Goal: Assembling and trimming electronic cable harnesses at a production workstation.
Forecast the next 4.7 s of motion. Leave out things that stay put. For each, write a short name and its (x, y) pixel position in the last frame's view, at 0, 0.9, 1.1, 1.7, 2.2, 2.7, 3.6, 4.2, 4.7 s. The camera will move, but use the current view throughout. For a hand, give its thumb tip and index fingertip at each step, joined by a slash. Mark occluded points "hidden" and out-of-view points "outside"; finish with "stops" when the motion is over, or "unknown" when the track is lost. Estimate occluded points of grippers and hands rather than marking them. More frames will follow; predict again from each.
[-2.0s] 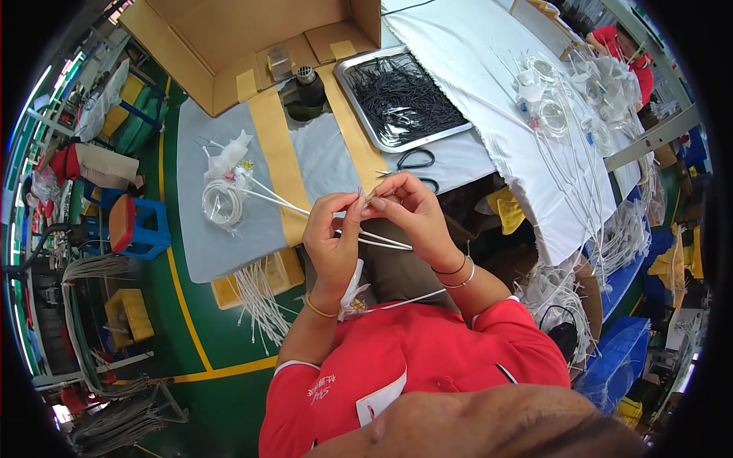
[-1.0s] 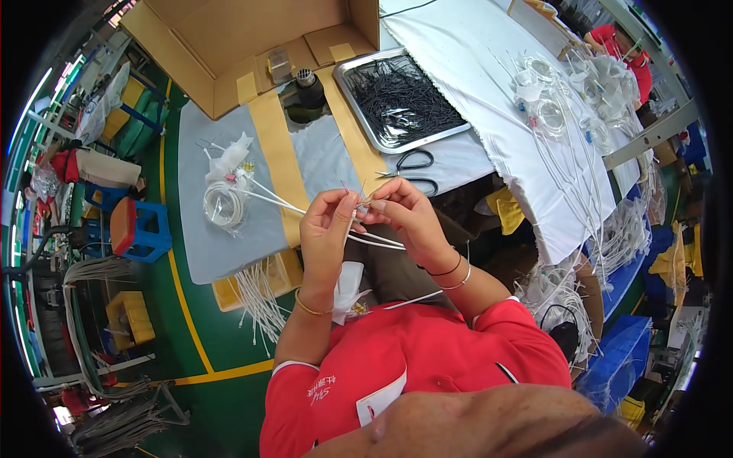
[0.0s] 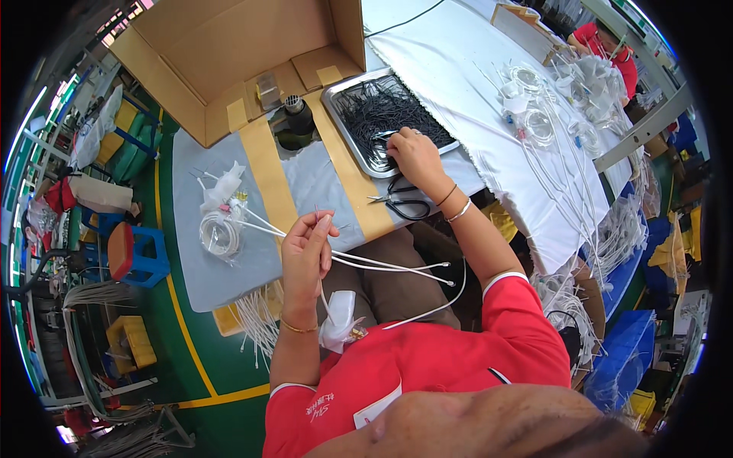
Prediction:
bagged white cable harness with yellow tag: (340, 330) (372, 316) (370, 318) stops
thin black heat-shrink tube: hidden (376, 202) (368, 233) (364, 235) (367, 234) (363, 233) (356, 233) (365, 232) (364, 235)
left hand: (323, 221)/(327, 216) (346, 228)/(354, 221) (348, 237)/(355, 229) (352, 242)/(360, 235) (356, 244)/(363, 234) (344, 239)/(359, 243) (346, 274)/(357, 279) (351, 275)/(360, 284) (350, 274)/(360, 283)
right hand: (390, 151)/(394, 150) (385, 209)/(380, 204) (378, 237)/(376, 230) (372, 240)/(373, 232) (380, 238)/(378, 230) (373, 241)/(364, 226) (371, 248)/(374, 239) (367, 246)/(365, 244) (366, 249)/(371, 250)

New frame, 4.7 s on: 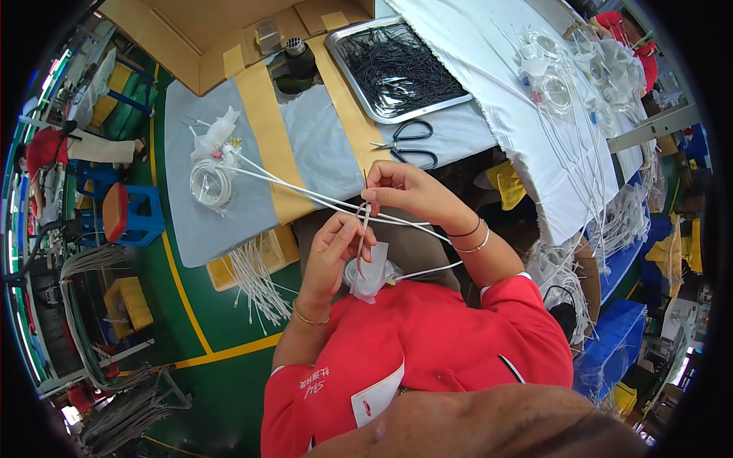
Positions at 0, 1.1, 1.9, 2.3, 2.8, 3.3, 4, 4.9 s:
bagged white cable harness with yellow tag: (369, 276) (370, 274) (301, 208) (289, 196) (286, 177) (288, 187) (286, 174) (287, 182)
thin black heat-shrink tube: (365, 181) (358, 180) (295, 59) (292, 54) hidden hidden hidden hidden
left hand: (349, 223)/(359, 233) (362, 224)/(365, 220) (285, 72)/(292, 85) (283, 64)/(290, 74) (287, 50)/(292, 61) (283, 59)/(286, 72) (286, 51)/(289, 62) (279, 59)/(282, 73)
right hand: (367, 196)/(372, 198) (367, 208)/(363, 212) (434, 127)/(426, 132) (431, 132)/(424, 135) stops

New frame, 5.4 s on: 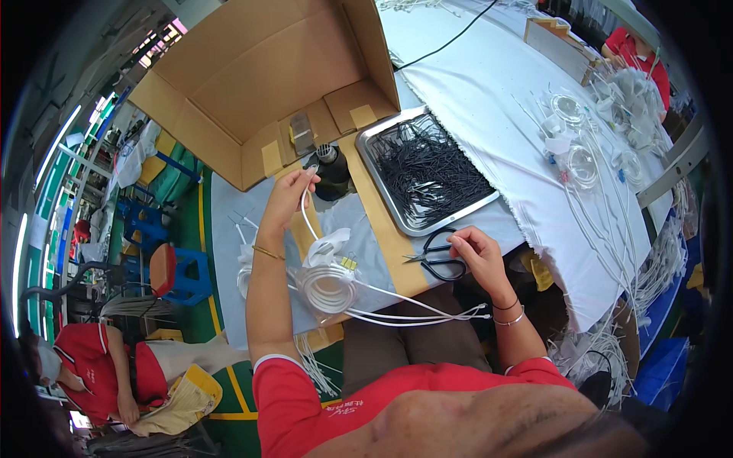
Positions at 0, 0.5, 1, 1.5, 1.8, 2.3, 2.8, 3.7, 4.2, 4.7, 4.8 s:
bagged white cable harness with yellow tag: (330, 286) (290, 329) (247, 281) stops
bagged white cable harness with red tag: (578, 166) (578, 166) (578, 166) (578, 166) (578, 166) (578, 166) (576, 161) (610, 205) (421, 366) (285, 376) (289, 364)
left hand: (311, 170)/(317, 182) (194, 260)/(207, 244) (214, 266)/(200, 256) (264, 255)/(252, 242) (275, 284)/(267, 273) (279, 302)/(279, 292) (283, 305)/(287, 297) (383, 323)/(397, 316) (324, 332)/(354, 299) (191, 347)/(207, 323) (226, 348)/(244, 327)
right hand: (454, 241)/(451, 243) (458, 236)/(454, 238) (459, 232)/(455, 235) (461, 231)/(457, 233) (587, 249)/(576, 242) (577, 173)/(581, 176) (571, 179)/(585, 174) (621, 221)/(627, 208) (520, 338)/(515, 314) (484, 370)/(471, 343) (466, 346)/(453, 320)

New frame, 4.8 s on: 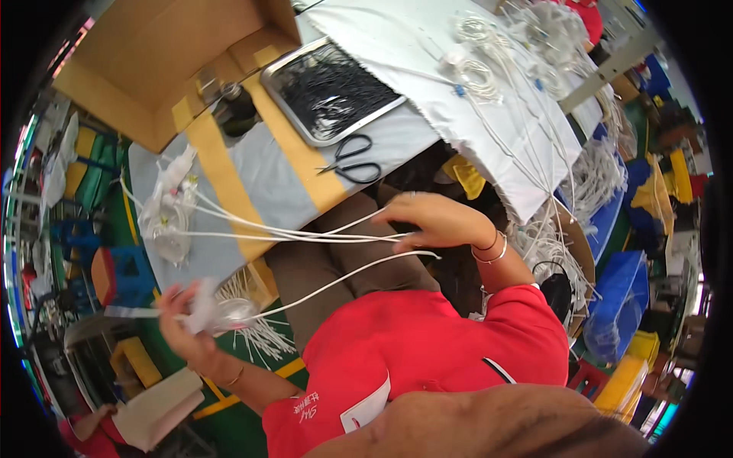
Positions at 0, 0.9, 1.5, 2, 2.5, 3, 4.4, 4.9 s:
bagged white cable harness with red tag: (227, 314) (313, 309) (316, 306) (325, 301) (322, 296) (329, 297) (328, 297) (350, 287)
black scissors: (349, 163) (349, 207) (358, 218) (353, 223) (349, 216) (361, 214) (361, 259) (354, 232)
left hand: (161, 312)/(175, 286) (327, 255)/(332, 240) (329, 254)/(330, 244) (329, 256)/(343, 259) (329, 255)/(332, 243) (330, 252)/(337, 248) (329, 253)/(334, 253) (325, 257)/(333, 260)
right hand: (399, 248)/(379, 222) (330, 222)/(331, 224) (335, 233)/(345, 233) (331, 233)/(346, 240) (332, 226)/(348, 238) (337, 222)/(343, 231) (345, 268)/(366, 272) (334, 250)/(333, 248)

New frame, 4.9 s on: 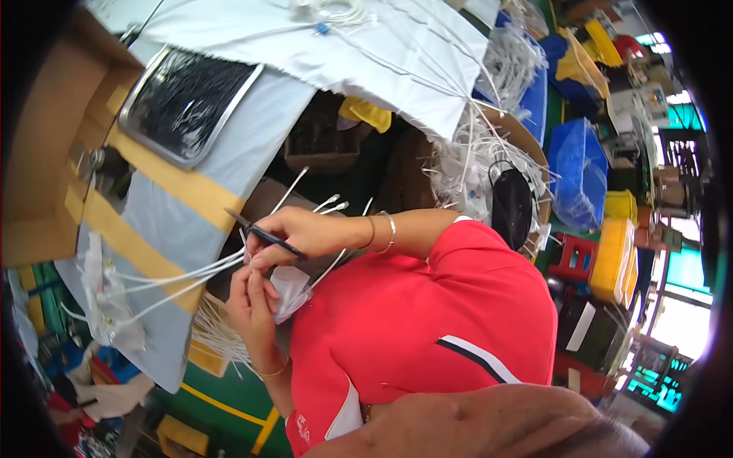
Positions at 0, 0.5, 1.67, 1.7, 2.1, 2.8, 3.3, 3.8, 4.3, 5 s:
bagged white cable harness with red tag: (289, 294) (293, 287) (298, 300) (297, 298) (288, 275) (295, 276) (289, 285) (285, 286) stops
black scissors: (266, 235) (264, 232) (270, 242) (264, 237) (271, 221) (292, 208) (350, 125) (260, 145) (237, 154) (237, 154)
left hand: (253, 274)/(263, 271) (250, 268)/(261, 268) (263, 275)/(278, 282) (260, 275)/(275, 282) (256, 248)/(257, 247) (270, 242)/(279, 242) (248, 250)/(264, 249) (241, 255)/(244, 237) (246, 254)/(246, 239) (256, 252)/(249, 240)
right hand: (254, 267)/(255, 262) (257, 257)/(253, 261) (270, 266)/(263, 270) (267, 267)/(259, 270) (258, 240)/(248, 231) (277, 222)/(271, 216) (353, 133)/(348, 125) (270, 158)/(248, 141) (249, 186)/(241, 177) (245, 226)/(248, 226)

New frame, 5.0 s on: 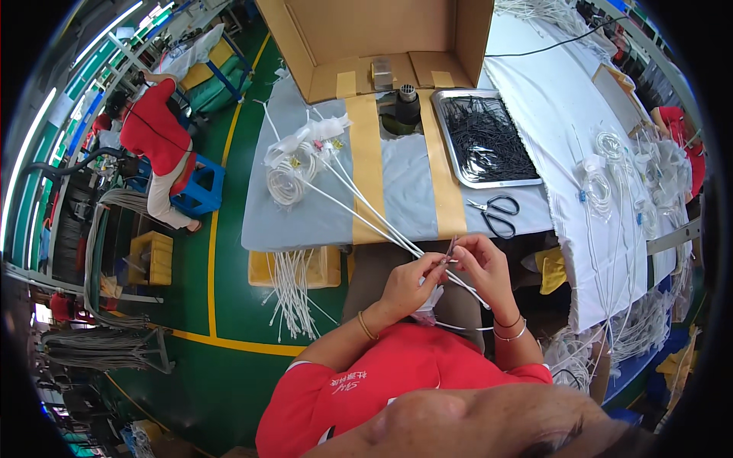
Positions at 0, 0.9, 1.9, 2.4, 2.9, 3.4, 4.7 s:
left hand: (441, 269)/(443, 258) (443, 260)/(451, 254) (442, 255)/(453, 257) (440, 250)/(449, 252) (442, 251)/(444, 251) (435, 249)/(440, 249) (439, 254)/(447, 250)
right hand: (460, 250)/(458, 252) (457, 257)/(457, 254) (462, 263)/(463, 261) (464, 263)/(463, 261) (492, 174)/(494, 169) (491, 166)/(495, 165) (467, 254)/(461, 246)

